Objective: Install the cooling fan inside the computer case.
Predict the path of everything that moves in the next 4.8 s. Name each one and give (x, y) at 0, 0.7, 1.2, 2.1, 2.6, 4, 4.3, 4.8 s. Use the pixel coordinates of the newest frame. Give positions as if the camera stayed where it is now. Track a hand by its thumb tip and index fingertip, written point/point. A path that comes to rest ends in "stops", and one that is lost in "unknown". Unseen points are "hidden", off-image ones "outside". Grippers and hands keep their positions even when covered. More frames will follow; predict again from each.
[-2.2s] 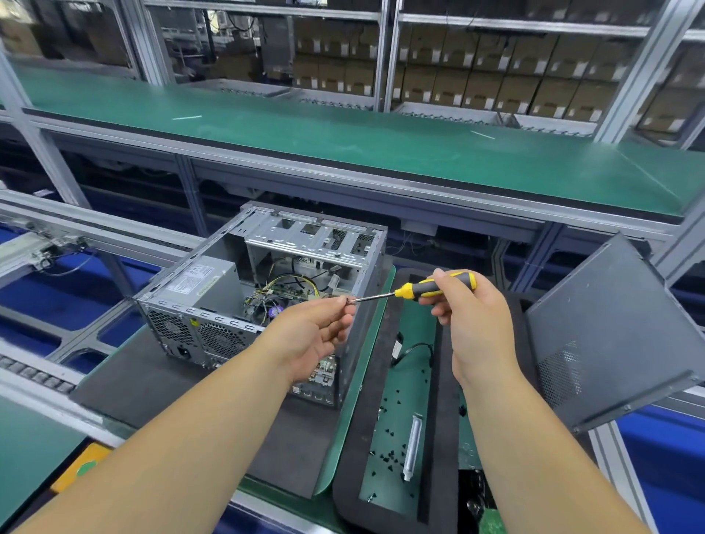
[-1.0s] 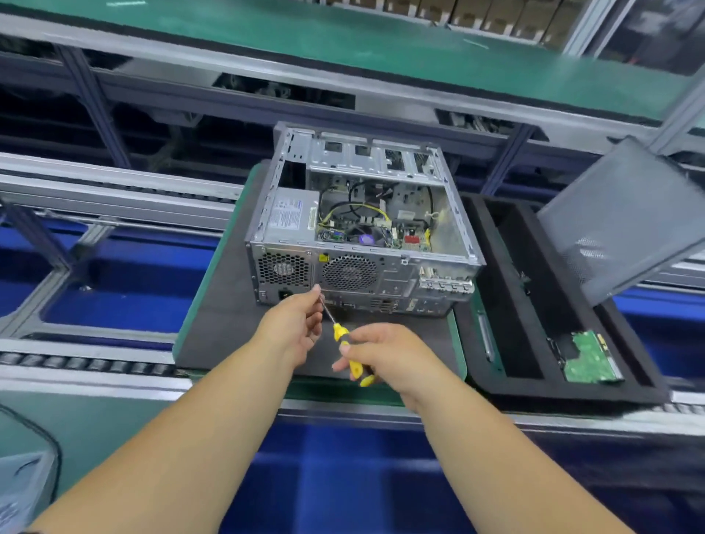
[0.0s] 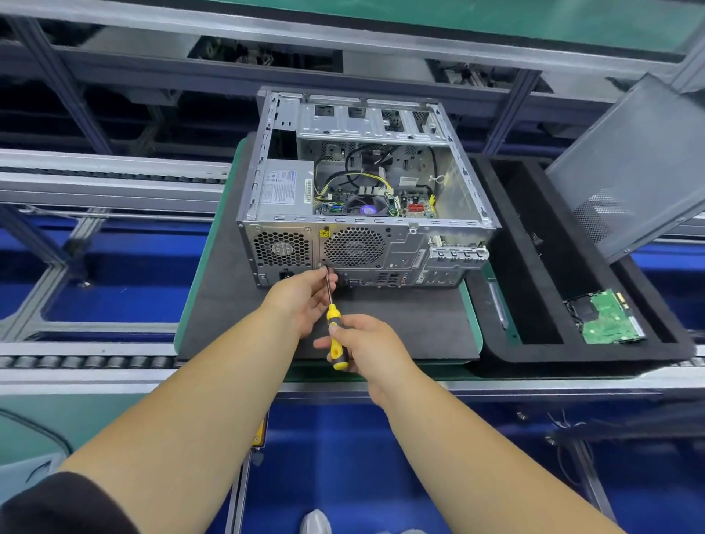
right hand: (332, 324)/(328, 321) (337, 318)/(315, 332) (337, 314)/(311, 331) (332, 317)/(313, 332) (328, 317)/(312, 332) (327, 305)/(313, 325) (340, 309)/(306, 326) (335, 312)/(311, 326)

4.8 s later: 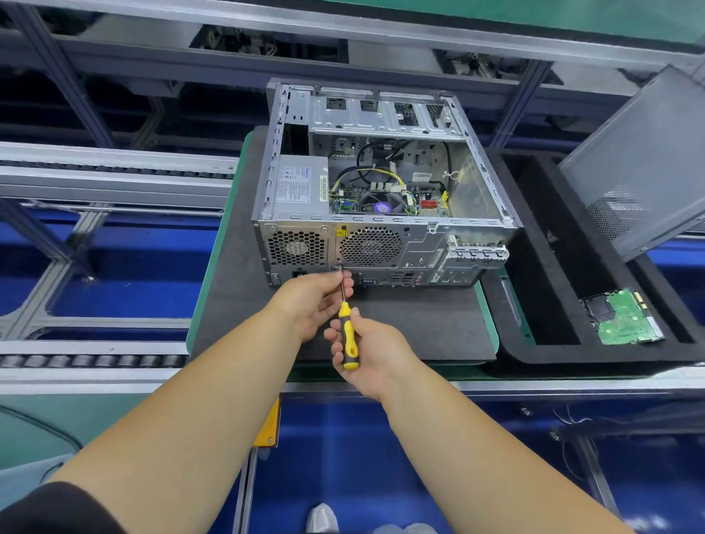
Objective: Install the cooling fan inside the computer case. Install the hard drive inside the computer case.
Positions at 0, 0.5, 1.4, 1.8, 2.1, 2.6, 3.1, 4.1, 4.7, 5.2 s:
yellow and black screwdriver: (347, 327) (345, 326) (370, 319) (400, 279) (486, 242) (593, 242) (563, 278) stops
hard drive with green circuit board: (621, 317) (621, 317) (621, 317) (621, 317) (621, 317) (621, 317) (621, 317) (621, 317) (617, 317) (670, 181)
left hand: (339, 277)/(348, 275) (342, 276)/(344, 276) (333, 246)/(347, 258) (354, 198)/(371, 198) (400, 191)/(418, 187) (538, 179)/(562, 175) (595, 207)/(598, 204) (620, 229)/(628, 227) (643, 219)/(653, 219) (613, 169)/(629, 168)
right hand: (351, 313)/(326, 327) (340, 314)/(330, 326) (363, 304)/(357, 318) (393, 275)/(394, 276) (478, 234)/(475, 232) (589, 235)/(588, 242) (556, 275)/(568, 275) (612, 268)/(620, 271) (601, 291)/(612, 295) (688, 156)/(702, 183)

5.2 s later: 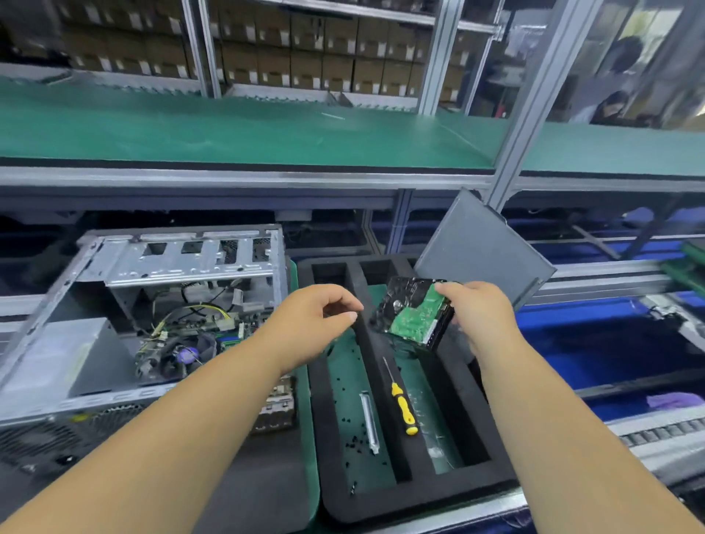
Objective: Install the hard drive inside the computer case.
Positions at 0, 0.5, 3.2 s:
hard drive with green circuit board: (414, 313) (240, 281) (245, 314)
left hand: (352, 312)/(364, 310) (201, 268)/(196, 278) (210, 298)/(215, 300)
right hand: (437, 283)/(453, 306) (283, 273)/(284, 281) (260, 350)/(273, 339)

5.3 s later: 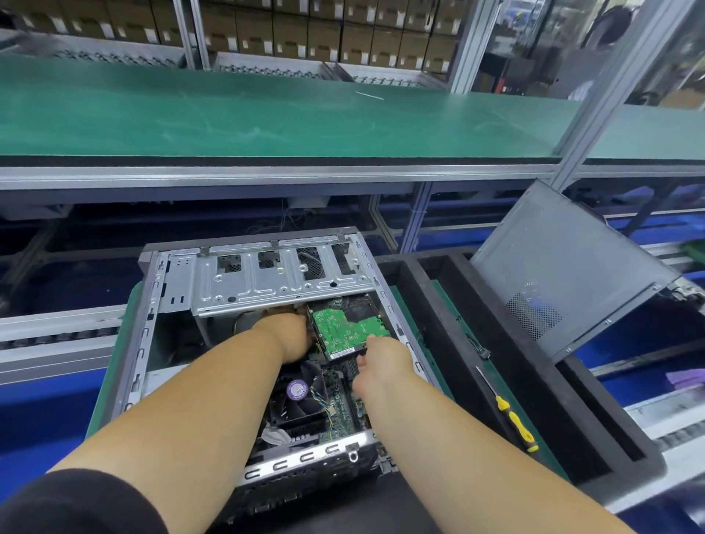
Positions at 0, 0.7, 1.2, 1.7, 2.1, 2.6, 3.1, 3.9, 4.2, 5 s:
yellow and black screwdriver: (509, 414) (509, 414) (509, 414) (509, 414) (509, 414) hidden hidden (514, 421) (506, 409) (492, 487)
hard drive with green circuit board: hidden hidden (343, 310) (329, 303) stops

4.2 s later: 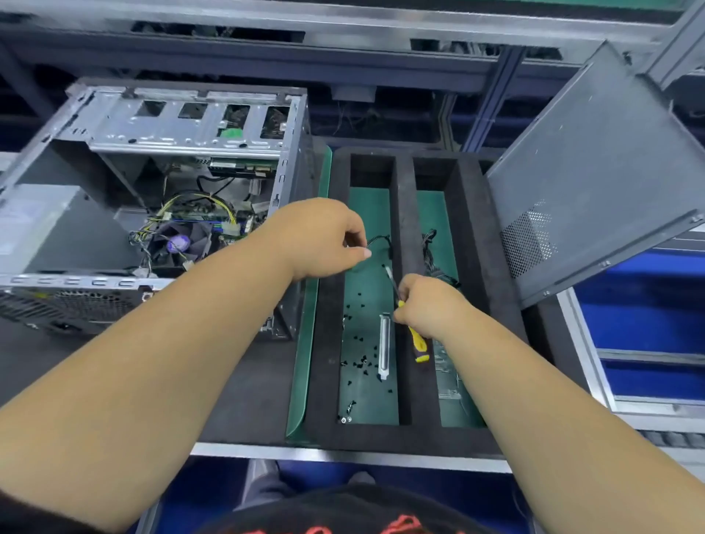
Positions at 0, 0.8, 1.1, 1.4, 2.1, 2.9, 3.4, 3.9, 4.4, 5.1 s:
yellow and black screwdriver: (413, 328) (362, 395) (363, 398) (366, 390) (448, 189) (468, 135) (445, 97) (360, 98) outside outside
small silver screw: (344, 420) (344, 420) (344, 420) (340, 415) (375, 183) (341, 164) (320, 152) (288, 164) (186, 114) (146, 52)
left hand: (369, 248)/(363, 248) (367, 246)/(356, 250) (367, 245)/(356, 249) (367, 243)/(356, 249) (345, 177)/(354, 171) (346, 161)/(351, 157) (313, 152)/(327, 146) (283, 166)/(296, 163) (204, 127)/(215, 127) (213, 163)/(217, 174)
right hand: (403, 313)/(403, 302) (372, 385)/(380, 400) (374, 393)/(380, 397) (375, 382)/(381, 394) (449, 200)/(437, 205) (453, 174)/(449, 154) (422, 120)/(415, 112) (363, 127)/(367, 116) (224, 27)/(218, 12) outside

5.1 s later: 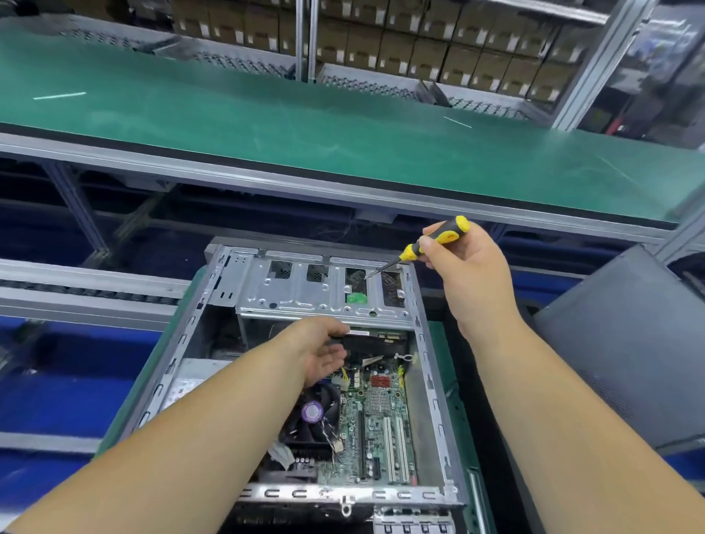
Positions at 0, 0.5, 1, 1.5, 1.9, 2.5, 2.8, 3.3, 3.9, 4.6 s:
yellow and black screwdriver: (424, 246) (389, 240) (375, 242) (376, 243) (376, 243) (375, 244) (371, 243) (366, 242) (355, 239) (361, 244)
small silver screw: (367, 276) (351, 274) (344, 282) stops
left hand: (351, 332)/(345, 338) (362, 338)/(360, 339) stops
right hand: (425, 239)/(427, 234) (385, 234)/(388, 232) (372, 237)/(376, 237) (374, 236)/(376, 235) (374, 236)/(377, 235) (372, 238)/(375, 237) (368, 237)/(371, 236) (361, 236)/(366, 235) (342, 233)/(360, 228) (362, 211)/(359, 211)

